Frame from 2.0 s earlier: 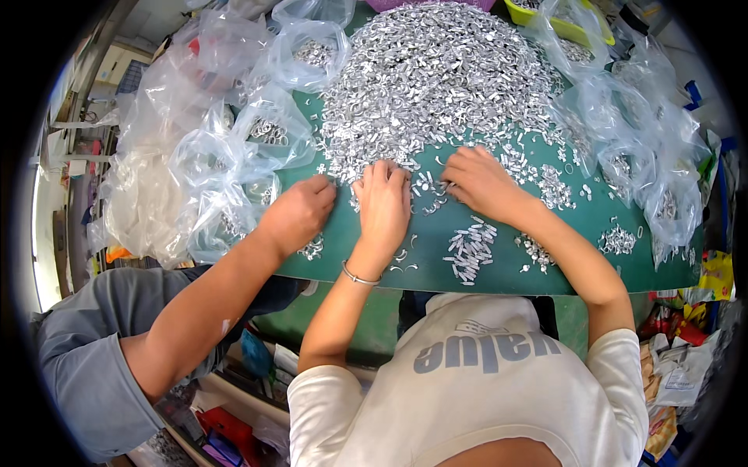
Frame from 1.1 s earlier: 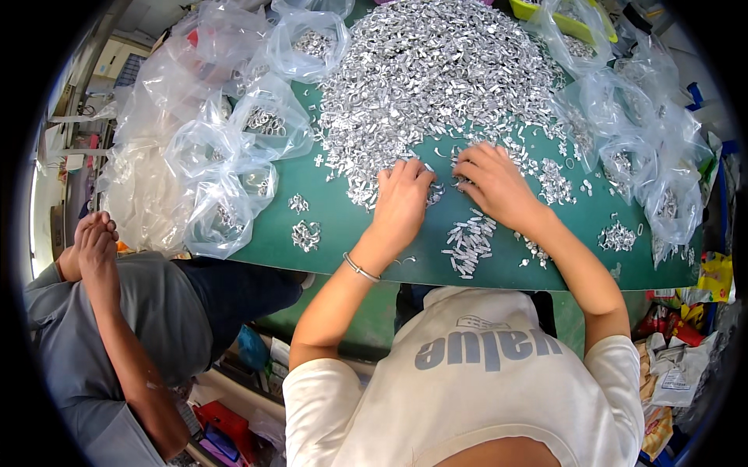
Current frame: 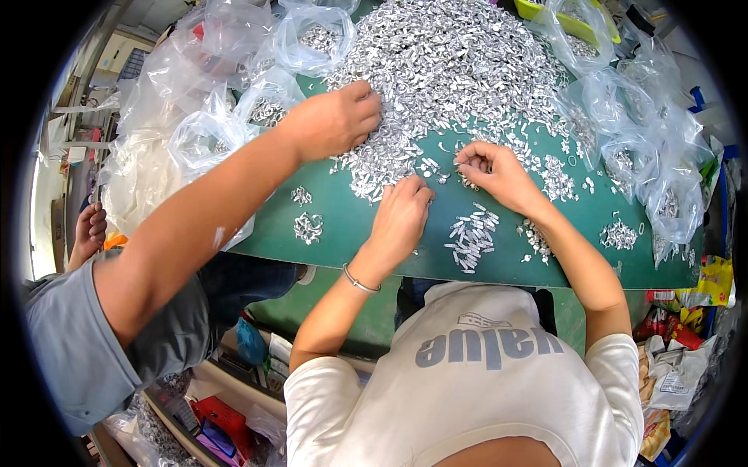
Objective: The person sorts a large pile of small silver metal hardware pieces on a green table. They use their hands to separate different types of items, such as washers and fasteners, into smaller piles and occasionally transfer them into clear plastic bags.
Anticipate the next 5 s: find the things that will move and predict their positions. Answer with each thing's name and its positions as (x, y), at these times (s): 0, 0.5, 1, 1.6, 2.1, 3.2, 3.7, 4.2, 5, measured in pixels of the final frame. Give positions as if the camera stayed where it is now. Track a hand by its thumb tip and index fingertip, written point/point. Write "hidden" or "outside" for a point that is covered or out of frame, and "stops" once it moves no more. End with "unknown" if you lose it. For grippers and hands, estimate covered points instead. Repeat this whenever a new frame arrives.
left hand: (423, 206)/(430, 198) (426, 195)/(425, 187) (439, 196)/(442, 188) (569, 228)/(567, 222) (581, 244)/(592, 235) (447, 151)/(451, 147) (442, 155)/(442, 144) (461, 164)/(462, 155) (451, 144)/(446, 141)
right hand: (462, 174)/(459, 167) (457, 176)/(453, 175) (501, 207)/(503, 202) (613, 238)/(618, 231) (613, 220)/(615, 213) (516, 165)/(516, 152) (513, 148)/(514, 138) (486, 161)/(487, 154) (479, 151)/(474, 143)

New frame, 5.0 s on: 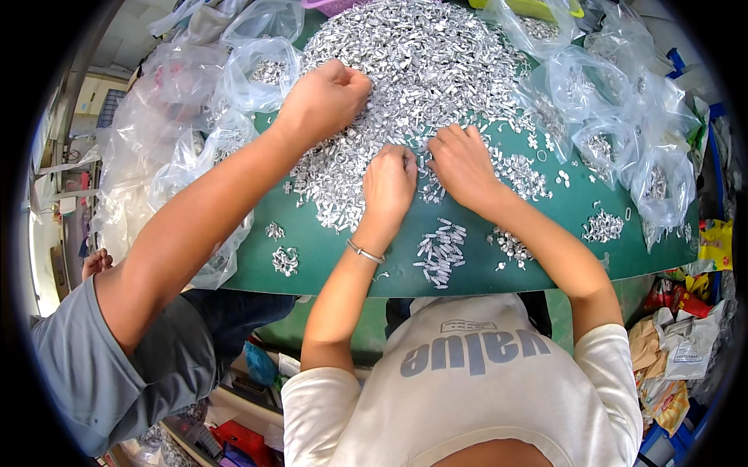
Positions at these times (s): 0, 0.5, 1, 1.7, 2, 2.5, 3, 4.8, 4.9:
left hand: (411, 159)/(407, 157) (414, 163)/(407, 158) (417, 155)/(418, 157) (420, 179)/(421, 168) (422, 178)/(425, 166) (403, 172)/(414, 167) (453, 165)/(456, 144) (421, 179)/(423, 173) (417, 177)/(419, 168)
right hand: (441, 161)/(436, 154) (465, 150)/(458, 149) (480, 155)/(468, 154) (453, 183)/(446, 173) (451, 185)/(448, 179) (441, 181)/(442, 175) (475, 139)/(450, 144) (457, 168)/(461, 165) (483, 161)/(484, 162)

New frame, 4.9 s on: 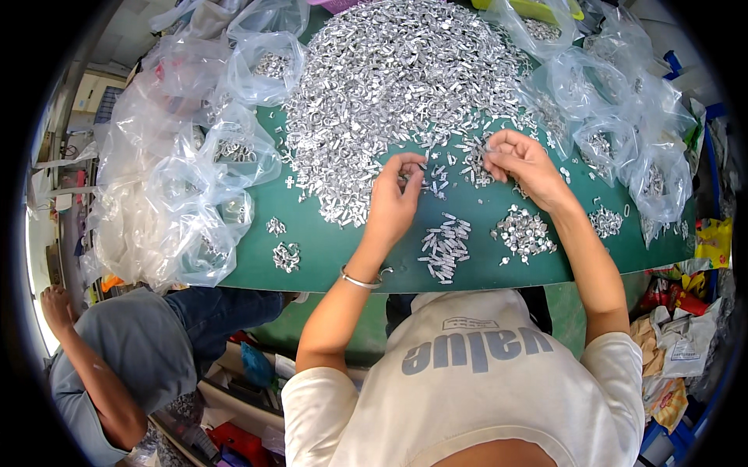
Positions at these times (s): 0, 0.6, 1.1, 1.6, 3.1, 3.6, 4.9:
left hand: (422, 172)/(424, 162) (459, 174)/(459, 162) (444, 172)/(447, 164) (440, 173)/(444, 163) (469, 162)/(466, 150) (465, 166)/(462, 156) (437, 151)/(439, 134)
right hand: (488, 157)/(489, 158) (473, 178)/(481, 162) (487, 164)/(493, 159) (498, 156)/(507, 153) (595, 223)/(591, 218) (587, 209)/(585, 200) (466, 168)/(462, 141)

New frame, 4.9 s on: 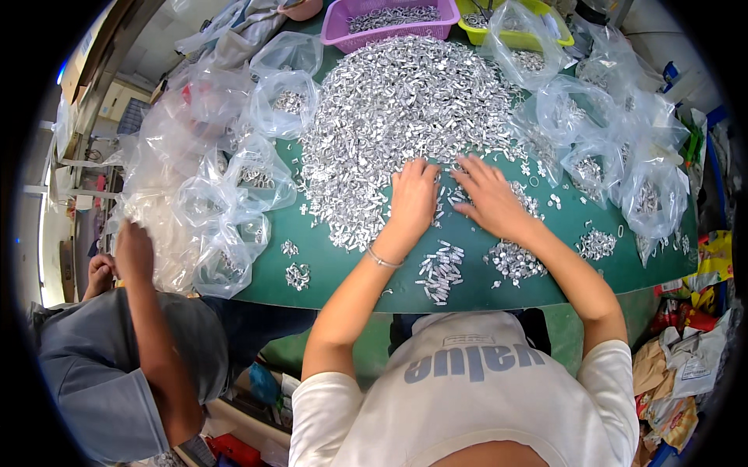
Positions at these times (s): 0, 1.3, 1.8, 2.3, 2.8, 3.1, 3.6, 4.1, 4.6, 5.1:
handful of small silver fasteners: hidden hidden hidden hidden hidden (451, 188) (446, 203) (449, 201) (436, 211) (429, 211)
left hand: (437, 184)/(438, 168) (413, 182)/(415, 182) (399, 192)/(398, 186) (391, 197)/(390, 191) (394, 194)/(392, 185) (401, 198)/(406, 190) (423, 217)/(424, 208) (410, 205)/(410, 201) (392, 204)/(399, 203) (395, 209)/(393, 199)
right hand: (462, 199)/(458, 174) (474, 169)/(470, 169) (434, 190)/(435, 182) (429, 186)/(433, 179) (422, 173)/(426, 175) (444, 169)/(438, 179) (443, 210)/(445, 201) (446, 210)/(450, 202) (437, 220)/(438, 210) (426, 219)/(432, 209)

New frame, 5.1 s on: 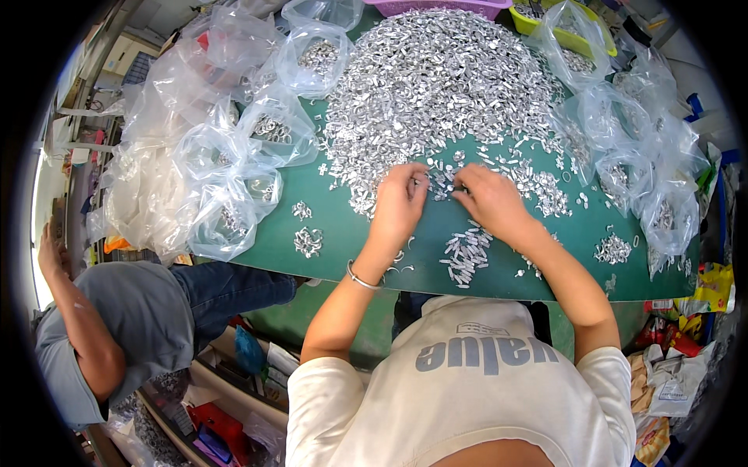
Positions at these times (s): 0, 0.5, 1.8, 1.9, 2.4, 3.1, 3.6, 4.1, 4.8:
handful of small silver fasteners: (460, 188) hidden hidden hidden (487, 196) (500, 197) (507, 225) (601, 249) hidden
left hand: (424, 181)/(424, 170) (413, 178)/(422, 164) (422, 199)/(423, 172) (425, 204)/(426, 179) (456, 203)/(456, 201) (481, 173)/(492, 151) (486, 212)/(529, 193) (417, 204)/(423, 185) (430, 183)/(434, 170)
right hand: (456, 196)/(464, 186) (447, 197)/(450, 189) (450, 211)/(455, 198) (451, 208)/(458, 199) (472, 199)/(472, 197) (511, 173)/(492, 179) (514, 204)/(501, 204) (610, 242)/(609, 237) (467, 185)/(469, 170)

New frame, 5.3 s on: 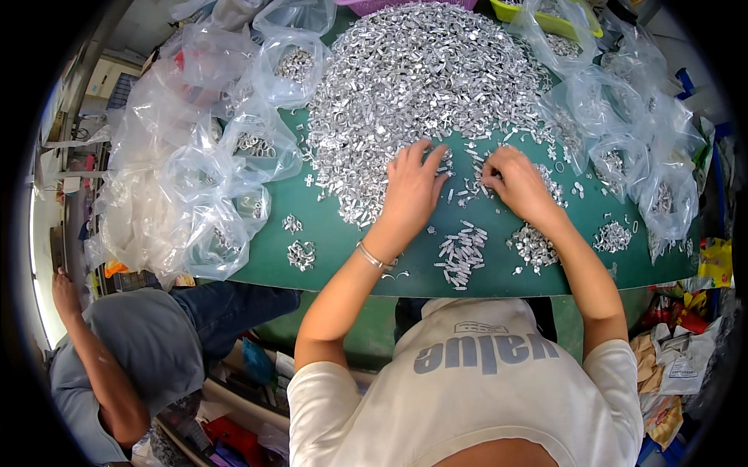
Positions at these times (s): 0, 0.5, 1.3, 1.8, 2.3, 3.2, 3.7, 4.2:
bunch of curved silver metal pieces: (395, 272) (395, 272) (395, 272) (395, 272) (395, 272) (391, 269) (390, 313) (394, 321)
bunch of small silver rings: hidden hidden (437, 195) (444, 219) (300, 245) (302, 252) stops
left hand: (439, 175)/(440, 152) (438, 174)/(440, 161) (445, 197)/(454, 183) (431, 203)/(448, 200) (309, 247)/(304, 232) (396, 278)/(402, 268) (397, 286)/(417, 280) (395, 294)/(406, 290)
right hand: (482, 177)/(487, 173) (460, 165)/(465, 157) (476, 205)/(479, 199) (467, 208)/(465, 197) (487, 205)/(481, 202) (458, 234)/(454, 227) (409, 311)/(384, 283) (436, 293)/(425, 292)

